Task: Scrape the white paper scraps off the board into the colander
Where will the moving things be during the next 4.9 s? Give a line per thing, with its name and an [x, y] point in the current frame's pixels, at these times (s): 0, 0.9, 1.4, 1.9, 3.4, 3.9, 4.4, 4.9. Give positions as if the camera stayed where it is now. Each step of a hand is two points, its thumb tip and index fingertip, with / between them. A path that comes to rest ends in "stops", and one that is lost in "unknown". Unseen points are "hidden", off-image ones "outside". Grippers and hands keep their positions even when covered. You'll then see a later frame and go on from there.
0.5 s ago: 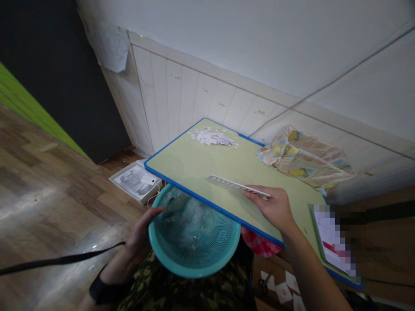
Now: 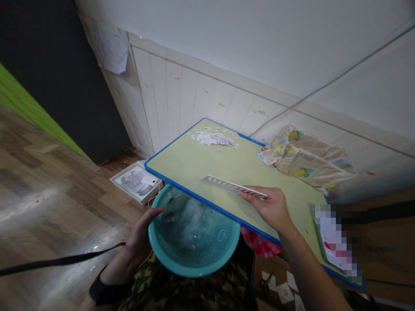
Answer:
white slotted plastic scraper: [233, 188] [240, 150] [223, 145] [236, 146] [220, 147] [217, 146] [224, 146] [245, 158]
teal plastic colander: [195, 229] [195, 230] [198, 239] [208, 242] hidden hidden hidden [204, 241]
left hand: [165, 211]/[170, 210] [168, 213]/[173, 212] [174, 218]/[177, 218] [184, 221]/[190, 223] unknown
right hand: [241, 194]/[239, 190] [246, 154]/[245, 153] [230, 149]/[229, 148] [243, 147]/[242, 147] [227, 147]/[225, 147] [224, 149]/[224, 150] [231, 149]/[230, 148] [251, 160]/[250, 160]

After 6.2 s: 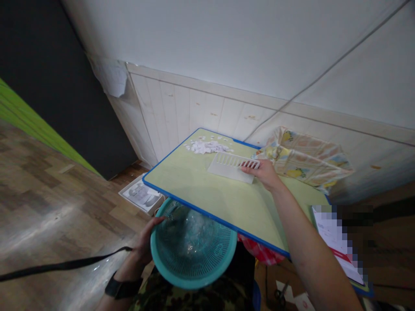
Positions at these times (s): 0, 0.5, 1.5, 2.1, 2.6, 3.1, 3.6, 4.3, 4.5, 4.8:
white slotted plastic scraper: [233, 167] [230, 168] [231, 192] [233, 194] [226, 196] [223, 208] [220, 205] [231, 171] [229, 169] [228, 167]
teal plastic colander: [194, 240] [191, 237] [190, 230] stops
right hand: [241, 169]/[241, 166] [237, 171]/[237, 168] [239, 198]/[237, 195] [238, 204]/[236, 200] [234, 201]/[230, 198] [232, 213]/[227, 211] [227, 208]/[223, 205] [237, 174]/[238, 173] [235, 173]/[236, 172] [234, 171]/[234, 170]

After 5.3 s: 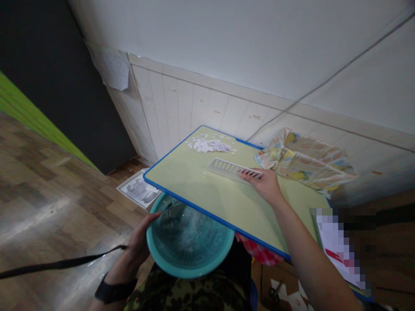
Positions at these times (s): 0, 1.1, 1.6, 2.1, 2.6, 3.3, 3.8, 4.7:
white slotted plastic scraper: [234, 171] [236, 184] [238, 190] [226, 203] [229, 200] [226, 186] [232, 195] [246, 218]
right hand: [240, 175]/[239, 173] [244, 189]/[243, 186] [245, 195]/[243, 191] [234, 209]/[229, 206] [238, 204]/[235, 201] [231, 190]/[230, 187] [242, 202]/[239, 199] [254, 223]/[250, 221]

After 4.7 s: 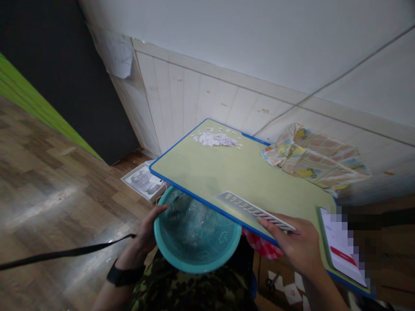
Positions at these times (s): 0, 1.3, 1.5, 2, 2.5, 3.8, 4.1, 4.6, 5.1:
white slotted plastic scraper: [253, 213] [254, 219] [248, 205] [234, 206] [244, 167] [243, 163] [245, 166] [250, 170] [243, 168]
right hand: [262, 218]/[257, 216] [266, 226]/[260, 224] [256, 213]/[252, 210] [243, 211]/[236, 208] [250, 173]/[249, 169] [251, 166]/[251, 165] [255, 168]/[255, 166] [259, 172]/[258, 167] [253, 172]/[252, 168]

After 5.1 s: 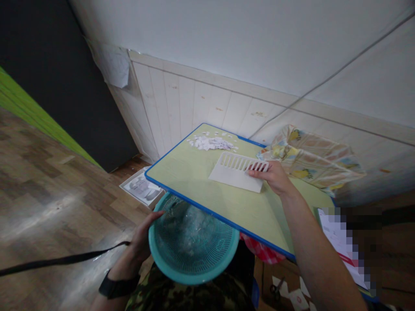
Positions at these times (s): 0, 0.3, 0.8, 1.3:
white slotted plastic scraper: [239, 171] [236, 175] [240, 179] [237, 185]
right hand: [248, 175]/[248, 171] [246, 178]/[244, 173] [248, 180]/[246, 176] [249, 184]/[246, 180]

